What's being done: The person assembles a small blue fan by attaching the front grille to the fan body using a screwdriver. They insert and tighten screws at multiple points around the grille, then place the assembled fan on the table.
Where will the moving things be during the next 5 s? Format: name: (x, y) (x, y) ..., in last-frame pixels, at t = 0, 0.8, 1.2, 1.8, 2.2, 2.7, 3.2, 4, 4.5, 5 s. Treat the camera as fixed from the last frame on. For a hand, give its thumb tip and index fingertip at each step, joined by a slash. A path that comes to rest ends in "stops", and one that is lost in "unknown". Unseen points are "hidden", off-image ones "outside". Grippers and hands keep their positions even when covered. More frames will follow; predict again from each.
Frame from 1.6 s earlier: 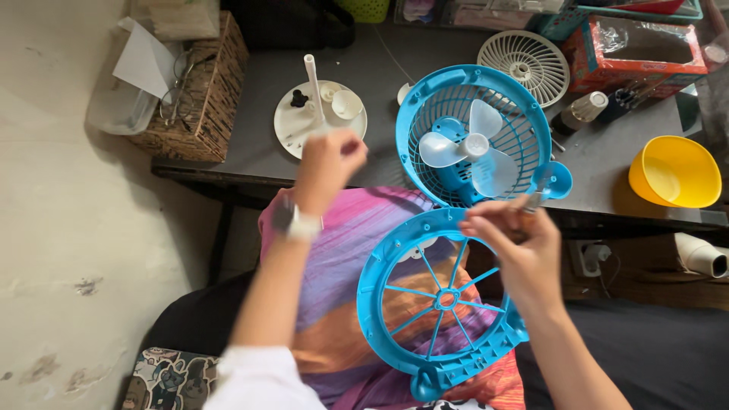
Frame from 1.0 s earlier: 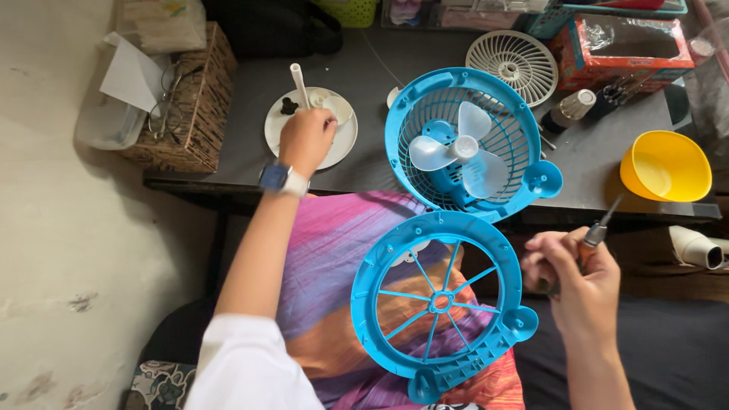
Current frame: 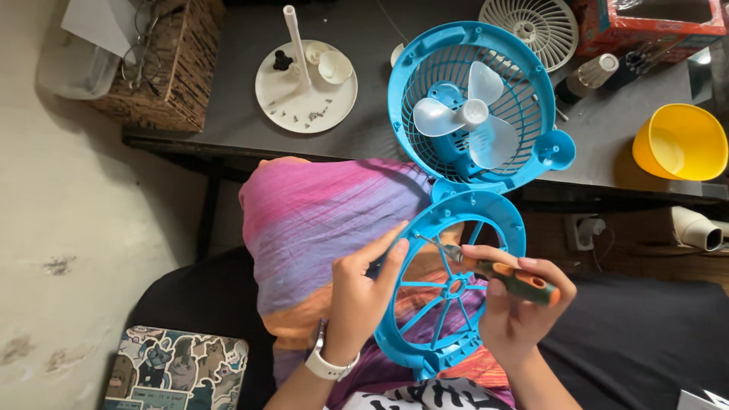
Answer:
green and orange screwdriver: (492, 271) (482, 287) (492, 283) (478, 268) (481, 265) (473, 264) (477, 265) (473, 264) (481, 280) (479, 261)
left hand: (403, 245)/(403, 225) (405, 248)/(403, 226) (409, 253)/(406, 228) (413, 248)/(409, 225) (416, 257)/(411, 232) (414, 254)/(407, 228) (418, 258)/(410, 232) (418, 260)/(411, 232) (424, 261)/(417, 231) (417, 259)/(410, 231)
right hand: (493, 279)/(528, 265) (486, 286)/(492, 270) (491, 297)/(504, 277) (507, 308)/(484, 276) (493, 270)/(495, 281) (496, 291)/(479, 254) (503, 288)/(494, 262) (507, 285)/(488, 256) (487, 289)/(493, 280) (481, 280)/(483, 261)

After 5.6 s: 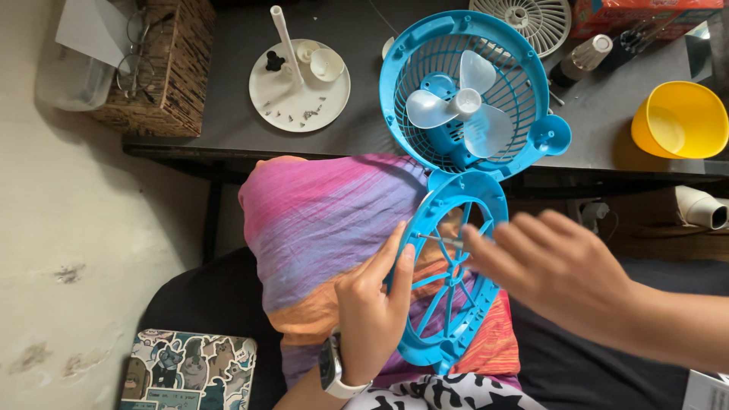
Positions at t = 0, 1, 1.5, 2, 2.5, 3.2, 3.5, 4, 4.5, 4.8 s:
green and orange screwdriver: (465, 245) (486, 260) (476, 259) (470, 253) (469, 265) (471, 254) (468, 256) (469, 254) (468, 254) (475, 270)
left hand: (407, 249)/(400, 222) (408, 250)/(404, 225) (413, 249)/(408, 225) (414, 250)/(412, 227) (412, 248)/(409, 226) (415, 248)/(412, 227) (416, 250)/(413, 227) (416, 249)/(413, 226) (418, 251)/(415, 227) (409, 246)/(406, 225)
right hand: (483, 261)/(485, 245) (481, 276)/(501, 261) (500, 290)/(491, 259) (497, 270)/(501, 246) (499, 270)/(491, 271) (512, 280)/(496, 242) (509, 283)/(485, 249) (513, 284)/(492, 255) (515, 281)/(488, 247) (496, 269)/(481, 239)

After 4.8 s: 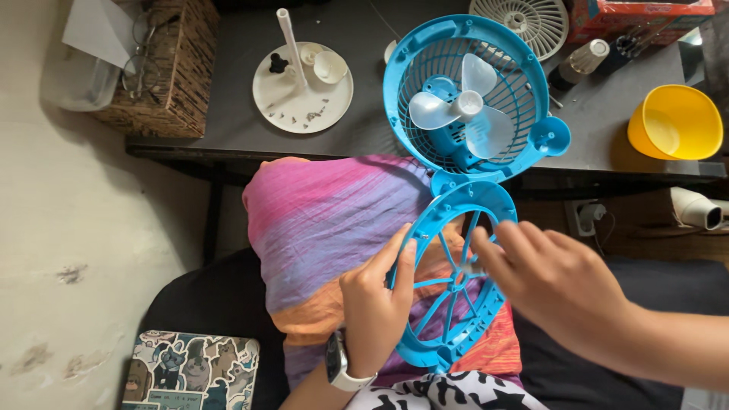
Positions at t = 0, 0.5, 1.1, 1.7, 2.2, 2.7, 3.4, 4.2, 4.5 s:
blue spoked front grille: (459, 278) (445, 277) (453, 272) (453, 272) (465, 269) (473, 275) (470, 286) (659, 173) (706, 249)
green and orange screwdriver: (474, 269) (434, 238) (476, 217) (569, 204) (557, 251) (567, 270) (564, 282) outside (603, 334)
white two-lobed plastic ornament: (427, 207) (406, 210) (384, 213) (384, 213) (384, 213) (396, 215) (244, 26) (248, 40) (248, 40)
left hand: (410, 245)/(407, 225) (386, 237)/(385, 219) (389, 246)/(384, 219) (319, 125)/(316, 121) (353, 105)/(342, 109) (379, 206)/(374, 194) (243, 32)/(235, 29) (581, 237)/(588, 161) (653, 241)/(660, 219)
right hand: (494, 269)/(480, 239) (403, 239)/(406, 220) (434, 226)/(432, 220) (538, 193)/(543, 189) (540, 250)/(538, 252) (547, 268)/(548, 267) (540, 268)/(545, 252) outside (564, 325)/(614, 295)

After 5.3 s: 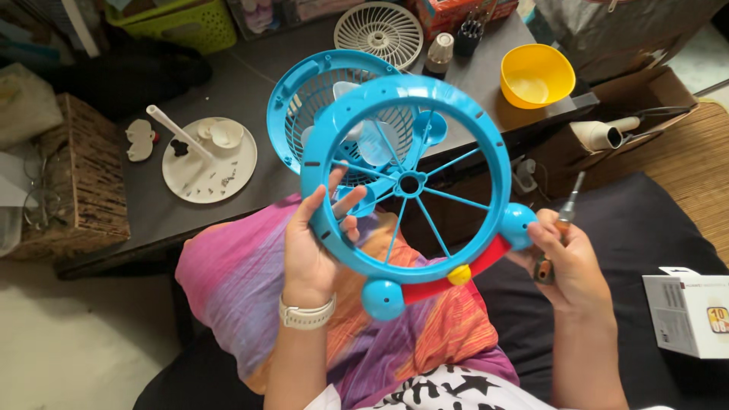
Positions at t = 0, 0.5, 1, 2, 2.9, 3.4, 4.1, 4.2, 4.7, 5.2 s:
blue spoked front grille: (409, 184) (411, 187) (264, 221) (281, 186) (258, 221) (262, 223) (279, 218) (278, 219) (247, 228) (246, 227)
green and orange screwdriver: (559, 231) (521, 259) (482, 288) (391, 209) (370, 277) (362, 280) (360, 273) (352, 274) (356, 274) (351, 268)
left hand: (321, 188)/(343, 168) (382, 260)/(432, 195) (321, 334)/(293, 231) (319, 288)/(313, 253) (307, 285)/(300, 250) (307, 286)/(302, 256) (307, 282)/(295, 253) stops
right hand: (541, 224)/(558, 241) (467, 333)/(490, 333) (444, 277)/(457, 266) (369, 217)/(370, 225) (378, 295)/(405, 259) (362, 287)/(381, 258) (357, 277)/(374, 283) (360, 285)/(360, 270) (359, 283)/(364, 277) (369, 275)/(356, 261)

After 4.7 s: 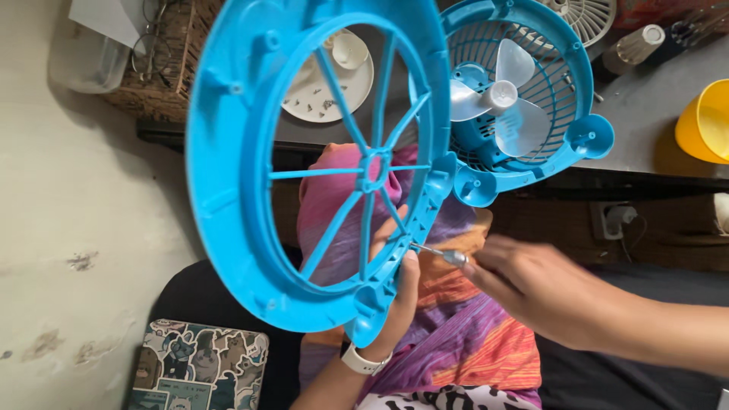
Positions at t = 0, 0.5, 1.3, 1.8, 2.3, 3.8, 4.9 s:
blue spoked front grille: (357, 163) (356, 163) (332, 177) (341, 163) (337, 164) (340, 164) (324, 162)
green and orange screwdriver: (467, 263) (461, 254) (463, 258) (466, 253) (466, 254) (460, 254) (511, 208)
right hand: (469, 276)/(473, 269) (479, 270)/(469, 248) (473, 270)/(479, 259) (476, 261)/(469, 240) (485, 269)/(482, 250) (492, 270)/(477, 255) (489, 229)/(499, 225)

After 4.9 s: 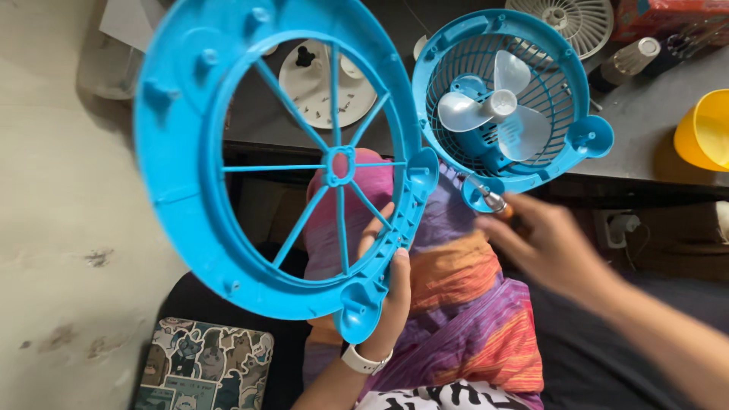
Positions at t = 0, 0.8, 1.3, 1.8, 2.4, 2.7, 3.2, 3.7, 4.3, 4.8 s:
blue spoked front grille: (322, 163) (331, 179) (334, 197) (354, 182) stops
green and orange screwdriver: (502, 208) (454, 221) (467, 237) (465, 255) (452, 252) (449, 254) hidden hidden (444, 237) (463, 241)
left hand: (403, 250)/(391, 213) (384, 279)/(396, 231) (390, 280)/(394, 250) (404, 280)/(403, 246) (403, 275)/(407, 246) (406, 273)/(411, 249) (408, 272)/(411, 243) (406, 276)/(410, 252) (406, 279)/(405, 253) (399, 277)/(410, 260)
right hand: (481, 228)/(491, 225) (420, 232)/(441, 238) (474, 241)/(461, 246) (482, 270)/(466, 246) (468, 264)/(453, 240) (483, 269)/(463, 245) (464, 256)/(444, 245) (457, 252)/(455, 246) (472, 241)/(473, 229) (451, 263)/(437, 233)

